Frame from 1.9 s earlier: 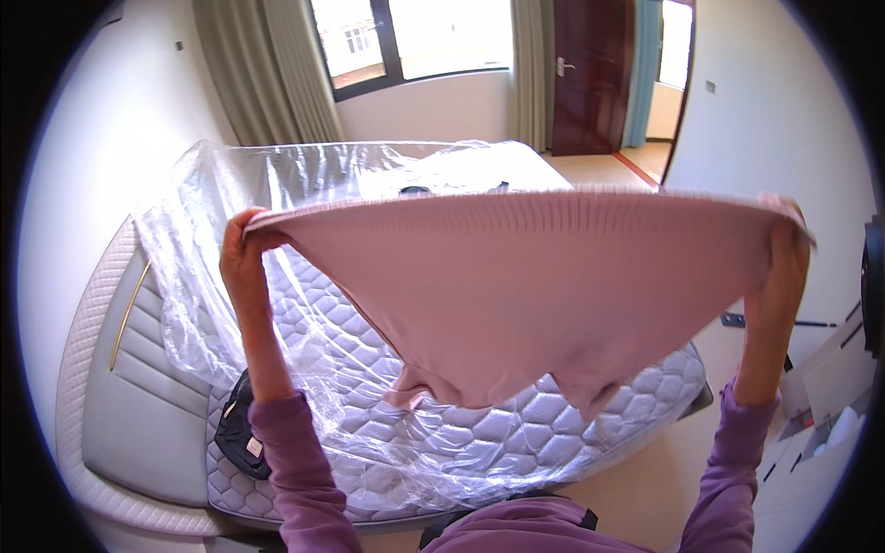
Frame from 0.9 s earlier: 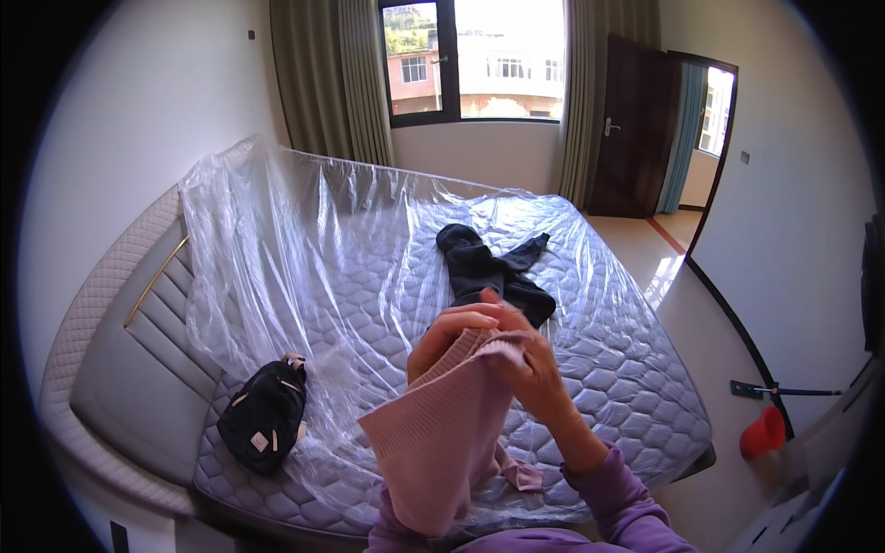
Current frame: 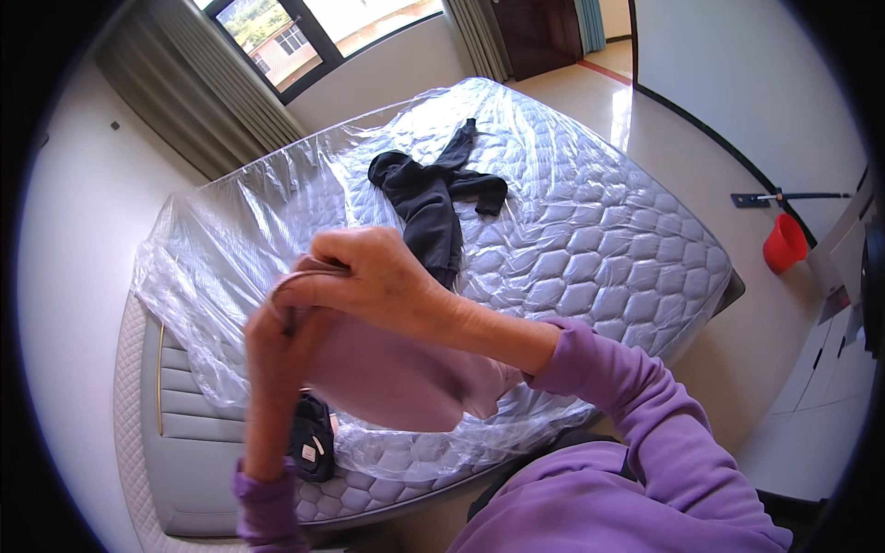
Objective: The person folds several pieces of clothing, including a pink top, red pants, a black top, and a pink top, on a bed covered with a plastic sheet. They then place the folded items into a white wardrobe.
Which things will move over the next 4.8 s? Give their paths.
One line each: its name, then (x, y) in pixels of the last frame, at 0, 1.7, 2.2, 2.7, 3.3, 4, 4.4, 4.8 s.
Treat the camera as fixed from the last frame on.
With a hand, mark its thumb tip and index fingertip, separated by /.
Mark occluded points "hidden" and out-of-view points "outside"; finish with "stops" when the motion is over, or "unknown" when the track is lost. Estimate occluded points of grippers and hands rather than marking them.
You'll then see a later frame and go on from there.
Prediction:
pink sweater: (380, 366) (352, 485) (387, 447) (361, 418) (438, 264) (487, 352) (494, 351) (499, 358)
right hand: (294, 286)/(328, 278) (557, 473)/(561, 462) (550, 380)/(556, 361) (567, 365)/(568, 352) (552, 279)/(547, 274) (538, 308)/(551, 299) (563, 308)/(569, 303) (627, 356)/(623, 349)

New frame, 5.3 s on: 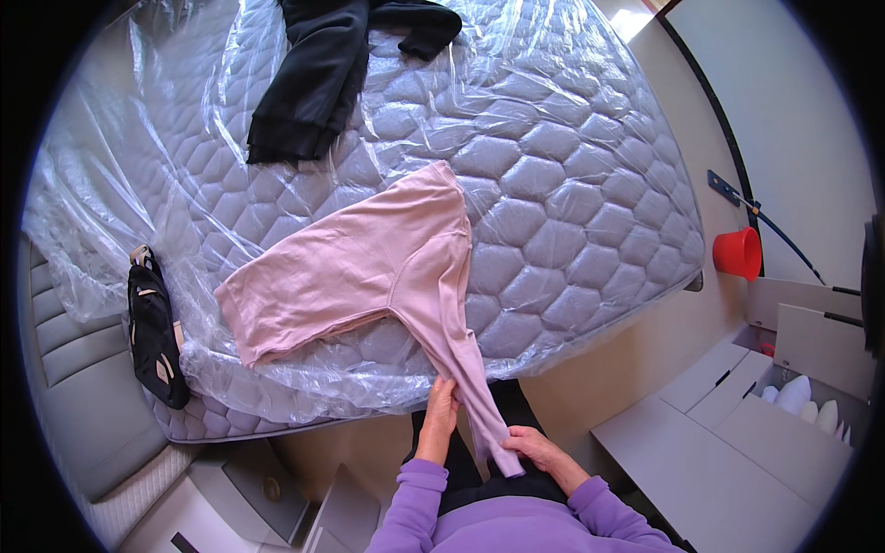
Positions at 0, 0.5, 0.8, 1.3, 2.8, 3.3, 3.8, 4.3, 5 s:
pink sweater: (380, 260) (377, 261) (372, 264) (379, 264) (370, 267) (370, 266) (362, 270) stops
left hand: (455, 375)/(456, 366) (427, 399)/(425, 391) (457, 400)/(454, 390) (433, 410)/(427, 406) (455, 457)/(456, 445) (458, 456)/(459, 458) (429, 459)/(421, 455) (415, 456)/(417, 455) (442, 452)/(441, 447)
right hand: (504, 443)/(498, 442) (488, 375)/(491, 362) (466, 381)/(475, 387) (469, 388)/(473, 392) (469, 401)/(457, 409) (478, 425)/(475, 421) (496, 417)/(483, 413) (499, 412)/(496, 408) (457, 446)/(451, 440)

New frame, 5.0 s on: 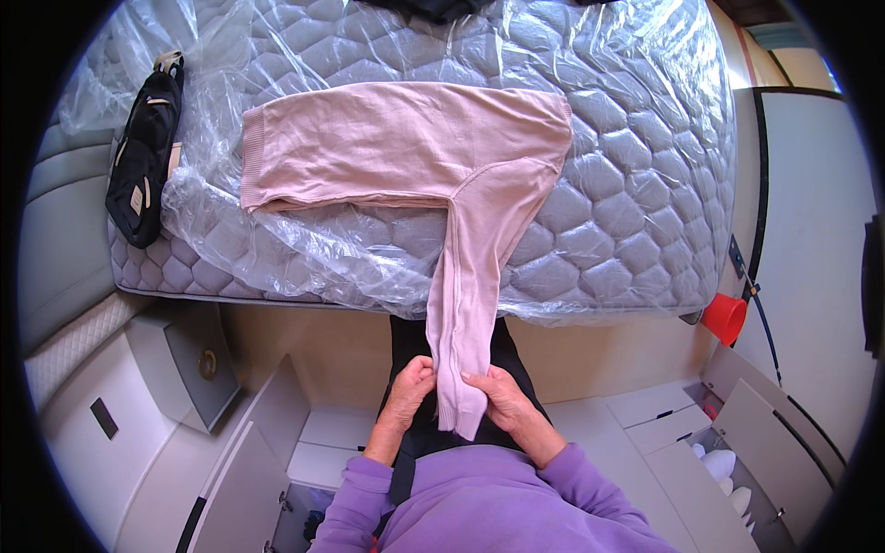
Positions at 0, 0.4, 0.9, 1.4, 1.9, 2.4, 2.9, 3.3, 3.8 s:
pink sweater: (436, 145) (437, 146) (437, 147) (446, 142) (446, 150) (444, 150) (440, 150) (424, 129) (409, 145)
left hand: (440, 374)/(438, 368) (444, 378)/(444, 365) (436, 378)/(427, 352) (432, 294)/(441, 276) (436, 268)/(435, 258) (434, 236)/(426, 219) (471, 241)/(481, 224) (430, 145)/(440, 145) (506, 159)/(505, 131)
right hand: (468, 372)/(458, 363) (458, 373)/(457, 366) (480, 371)/(471, 346) (464, 323)/(467, 308) (461, 316)/(478, 313) (460, 316)/(477, 315) (464, 320)/(475, 327) (552, 118)/(533, 128) (539, 160)/(566, 156)

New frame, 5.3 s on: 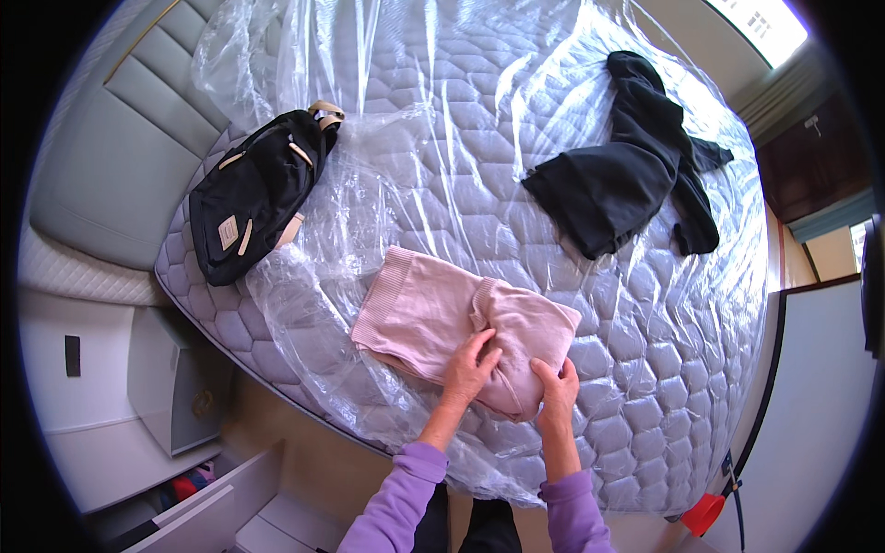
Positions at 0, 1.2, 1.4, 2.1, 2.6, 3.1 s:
pink sweater: (467, 329) (438, 337) (443, 446) outside outside outside
left hand: (498, 349)/(489, 328) (400, 359)/(387, 339) (399, 474)/(398, 433) outside/(265, 538) outside outside
right hand: (539, 364)/(554, 348) (479, 355)/(472, 344) (486, 457)/(480, 415) outside/(302, 520) outside/(234, 537) outside

